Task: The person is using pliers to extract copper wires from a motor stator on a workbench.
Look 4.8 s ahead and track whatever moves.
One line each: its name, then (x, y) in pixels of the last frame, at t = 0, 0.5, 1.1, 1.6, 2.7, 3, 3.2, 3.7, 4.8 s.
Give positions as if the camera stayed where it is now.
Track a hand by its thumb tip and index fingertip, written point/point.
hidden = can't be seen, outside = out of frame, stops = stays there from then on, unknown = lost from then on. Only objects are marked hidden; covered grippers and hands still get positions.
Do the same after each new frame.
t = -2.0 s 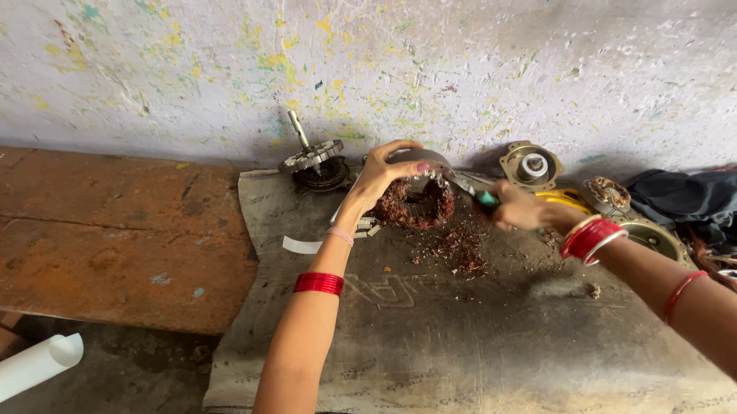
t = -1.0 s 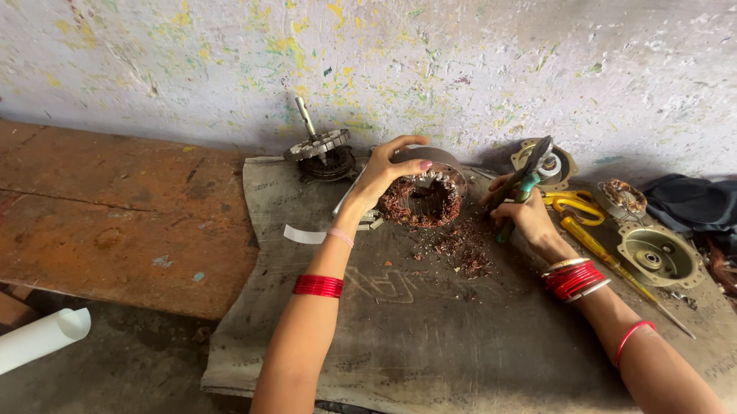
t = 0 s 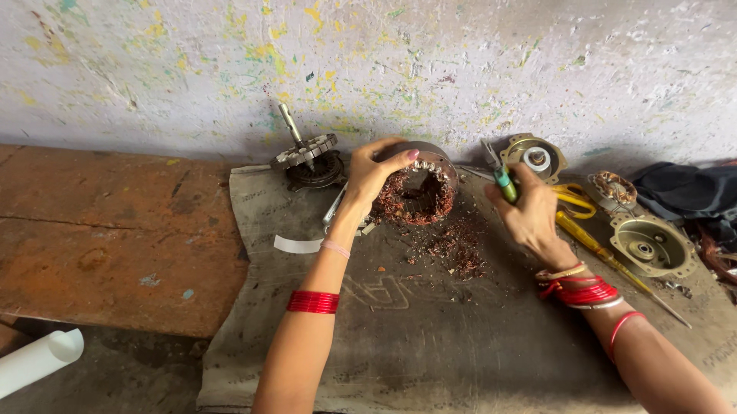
green-handled pliers: (504, 182) (496, 182) (493, 184) (491, 184) (489, 187) (484, 189) (485, 188) (487, 188) (490, 201)
right hand: (494, 189)/(505, 180) (530, 189)/(514, 136) (520, 197)/(513, 140) (514, 195)/(509, 145) (513, 198)/(510, 143) (514, 191)/(507, 147) (515, 188)/(509, 145) (517, 186)/(506, 146) (510, 215)/(482, 212)

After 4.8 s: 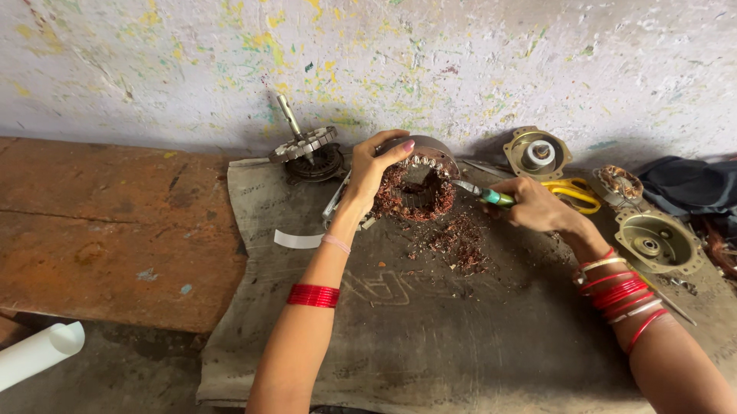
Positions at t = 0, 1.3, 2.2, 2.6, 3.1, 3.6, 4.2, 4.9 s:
motor stator with copper windings: (417, 179) (418, 182) (415, 180) (420, 181) (422, 179) (426, 174) (434, 174) (450, 184)
green-handled pliers: (494, 197) (505, 204) (525, 170) (516, 169) (515, 168) (510, 172) (509, 182) (512, 176)
left hand: (411, 148)/(410, 138) (415, 152)/(407, 132) (412, 150)/(408, 137) (414, 157)/(411, 138) (424, 189)/(414, 137) (418, 185)/(417, 130) (425, 180)/(419, 137) (435, 191)/(447, 145)
right hand: (515, 211)/(486, 207) (514, 232)/(524, 226) (516, 191)/(507, 185) (499, 181)/(493, 175) (496, 181)/(492, 175) (493, 184)/(489, 182) (526, 193)/(519, 149) (530, 191)/(536, 135)

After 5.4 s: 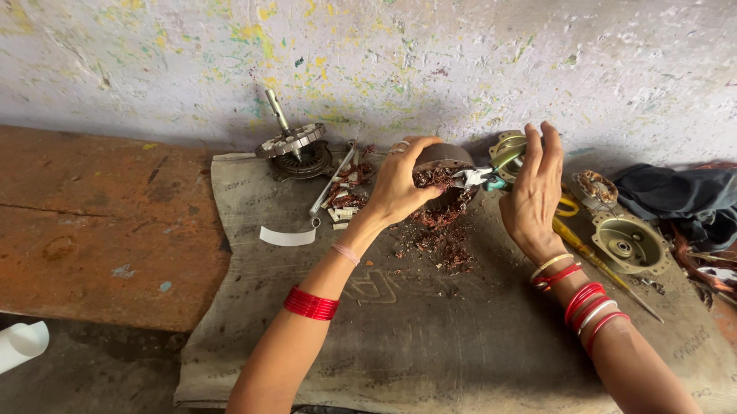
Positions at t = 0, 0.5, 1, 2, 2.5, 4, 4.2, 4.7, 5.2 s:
green-handled pliers: (496, 174) (488, 173) (491, 186) (503, 172) (488, 180) (486, 162) (488, 166) (490, 208) (490, 218)
left hand: (440, 191)/(441, 146) (433, 187)/(436, 144) (423, 189)/(435, 147) (422, 188)/(439, 150) (416, 185)/(431, 146) (416, 178)/(424, 141) (420, 178)/(430, 144) (427, 187)/(439, 156) (421, 187)/(435, 154)
right hand: (519, 188)/(533, 126) (519, 190)/(512, 131) (506, 182)/(499, 166) (520, 194)/(505, 196) (510, 187)/(505, 171) (502, 171)/(490, 161) (506, 182)/(473, 152) (513, 248)/(484, 223) (493, 244)/(493, 238)

